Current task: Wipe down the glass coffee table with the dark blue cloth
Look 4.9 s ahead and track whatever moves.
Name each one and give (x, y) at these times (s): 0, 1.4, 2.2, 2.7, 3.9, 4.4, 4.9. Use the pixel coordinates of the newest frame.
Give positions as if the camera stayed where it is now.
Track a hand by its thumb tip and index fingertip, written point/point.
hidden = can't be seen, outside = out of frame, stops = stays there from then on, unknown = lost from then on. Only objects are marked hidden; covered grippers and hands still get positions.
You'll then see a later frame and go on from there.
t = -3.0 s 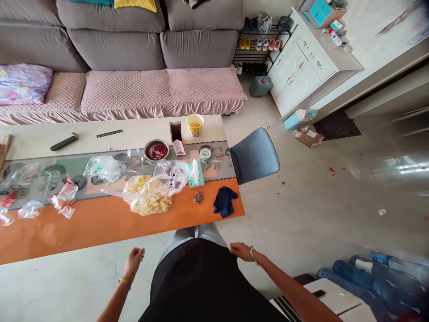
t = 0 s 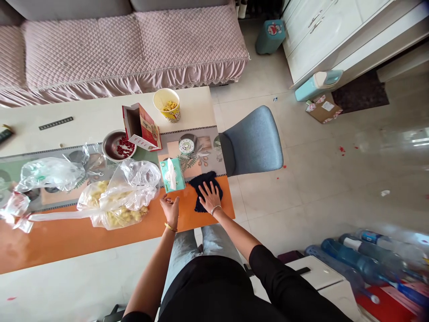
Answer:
dark blue cloth: (205, 190) (208, 118) (208, 153) (214, 198) (188, 139) (199, 186) (201, 188)
small round green and white container: (186, 146) (189, 145) (196, 162) (195, 190) (180, 204) (167, 198) (155, 194)
left hand: (177, 196)/(168, 194) (196, 150)/(183, 137) (203, 167)/(191, 156) (202, 194)/(187, 181) (187, 208)/(171, 198) (174, 201)/(160, 192) unknown
right hand: (200, 197)/(199, 185) (206, 122)/(205, 112) (203, 163)/(199, 153) (207, 208)/(200, 200) (183, 148)/(180, 138) (196, 194)/(190, 184) (201, 194)/(195, 185)

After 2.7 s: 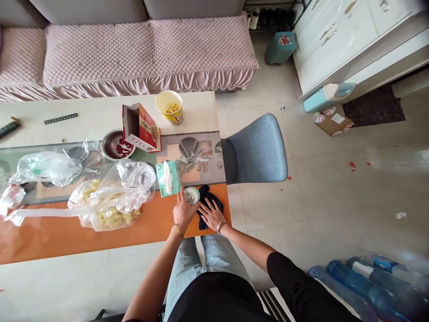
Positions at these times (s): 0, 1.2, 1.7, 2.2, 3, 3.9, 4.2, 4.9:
dark blue cloth: (210, 207) (189, 143) (197, 192) (200, 194) (203, 146) (196, 203) (165, 220) (204, 201)
small round green and white container: (191, 196) (173, 210) (160, 203) (147, 197) (129, 188) (140, 198) (142, 201) (140, 204)
left hand: (197, 202)/(183, 186) (180, 214)/(164, 203) (166, 207)/(153, 196) unknown
right hand: (202, 216)/(196, 207) (183, 151)/(180, 141) (192, 200)/(187, 190) (197, 200)/(192, 191) (198, 150)/(198, 141) (195, 212)/(187, 201) (168, 229)/(156, 224) (206, 209)/(196, 198)

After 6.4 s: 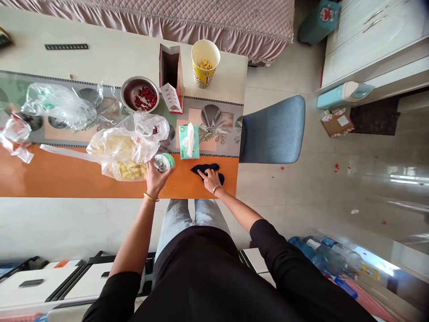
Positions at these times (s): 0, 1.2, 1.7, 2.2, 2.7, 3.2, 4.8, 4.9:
dark blue cloth: (208, 173) (221, 169) (193, 185) (227, 161) (220, 179) (191, 181) (154, 209) (161, 213)
small round green and white container: (164, 162) (163, 162) (162, 164) (166, 164) (151, 163) (148, 163) hidden (152, 174)
left hand: (173, 167)/(156, 155) (172, 167)/(155, 155) (172, 169)/(154, 159) (175, 169)/(158, 156) (163, 169)/(144, 159) (158, 169)/(140, 157) unknown
right hand: (206, 178)/(198, 170) (219, 171)/(214, 161) (193, 190)/(183, 185) (227, 167)/(222, 157) (217, 189)/(215, 178) (190, 193)/(184, 184) (161, 215)/(151, 217) (168, 216)/(157, 216)

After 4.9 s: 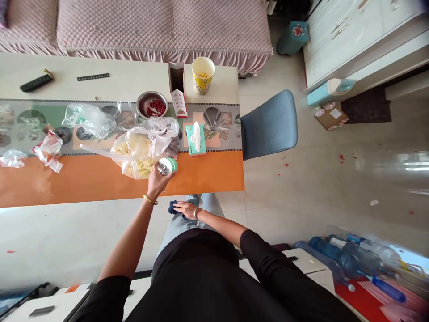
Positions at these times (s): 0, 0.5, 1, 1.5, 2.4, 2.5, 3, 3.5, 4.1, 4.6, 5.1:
dark blue cloth: (176, 208) (241, 184) (258, 154) (226, 142) (200, 174) (197, 177) (218, 150) (215, 163) (222, 156) (219, 165) (219, 166)
small round green and white container: (168, 166) (203, 169) (215, 173) (204, 181) (183, 171) (184, 170) (188, 171) (191, 174) (194, 176) stops
left hand: (175, 171)/(161, 162) (207, 174)/(198, 163) (219, 178)/(209, 168) (210, 184)/(196, 177) (190, 174)/(176, 165) (192, 173)/(176, 165) (196, 174)/(180, 165) (199, 178)/(183, 169) (202, 180)/(187, 171) (203, 177)/(189, 167) (203, 178)/(189, 168)
right hand: (183, 211)/(173, 212) (246, 186)/(240, 175) (262, 154)/(256, 144) (226, 154)/(223, 143) (192, 187)/(186, 188) (201, 181)/(193, 180) (222, 156)/(213, 149) (220, 164)/(210, 162) (219, 161)/(212, 156) (216, 169)/(207, 163) (216, 169)/(207, 164)

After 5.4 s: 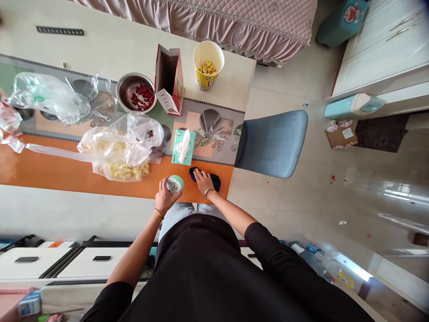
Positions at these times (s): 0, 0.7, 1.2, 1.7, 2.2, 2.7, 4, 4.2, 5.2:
dark blue cloth: (205, 179) (205, 176) (216, 168) (231, 142) (237, 109) (243, 79) (224, 96) (214, 122) (224, 62)
small dark metallic object: hidden hidden hidden hidden hidden hidden (195, 125) (195, 142) (179, 144)
small round green and white container: (174, 185) (181, 182) (201, 175) (205, 167) (209, 159) stops
yellow popcorn cup: (208, 64) (208, 64) (208, 64) (208, 64) (208, 64) (208, 64) (200, 104) (201, 123) (184, 125)
left hand: (182, 190)/(169, 177) (187, 188)/(176, 174) (204, 182)/(196, 167) (207, 172)/(200, 157) (209, 165)/(205, 151) (214, 162)/(211, 145) (198, 120)/(199, 118) (198, 138)/(199, 135) (180, 140)/(184, 136)
right hand: (200, 180)/(193, 172) (202, 180)/(195, 170) (219, 170)/(215, 160) (232, 146)/(238, 136) (238, 112)/(247, 103) (244, 81)/(252, 72) (225, 103)/(223, 90) (216, 125)/(212, 114) (225, 62)/(228, 49)

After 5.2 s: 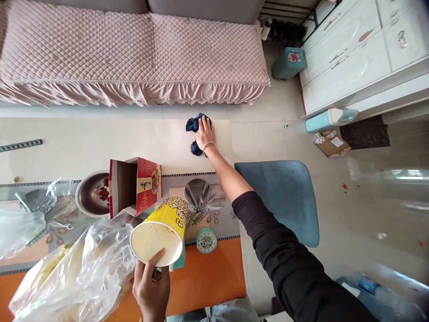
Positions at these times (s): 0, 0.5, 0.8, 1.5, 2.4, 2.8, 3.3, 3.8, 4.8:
dark blue cloth: (198, 131) (178, 140) (183, 165) hidden (192, 169) (206, 190) stops
small dark metallic object: (156, 274) (160, 279) (161, 279) (176, 261) outside hidden hidden hidden hidden
yellow popcorn cup: (161, 234) (166, 237) (168, 238) (183, 226) outside outside outside stops
left hand: (158, 260)/(163, 253) (162, 262)/(167, 256) (163, 262)/(169, 255) (177, 251)/(182, 243) outside outside outside unknown
right hand: (200, 131)/(200, 119) (181, 143)/(176, 133) (187, 168)/(179, 158) unknown

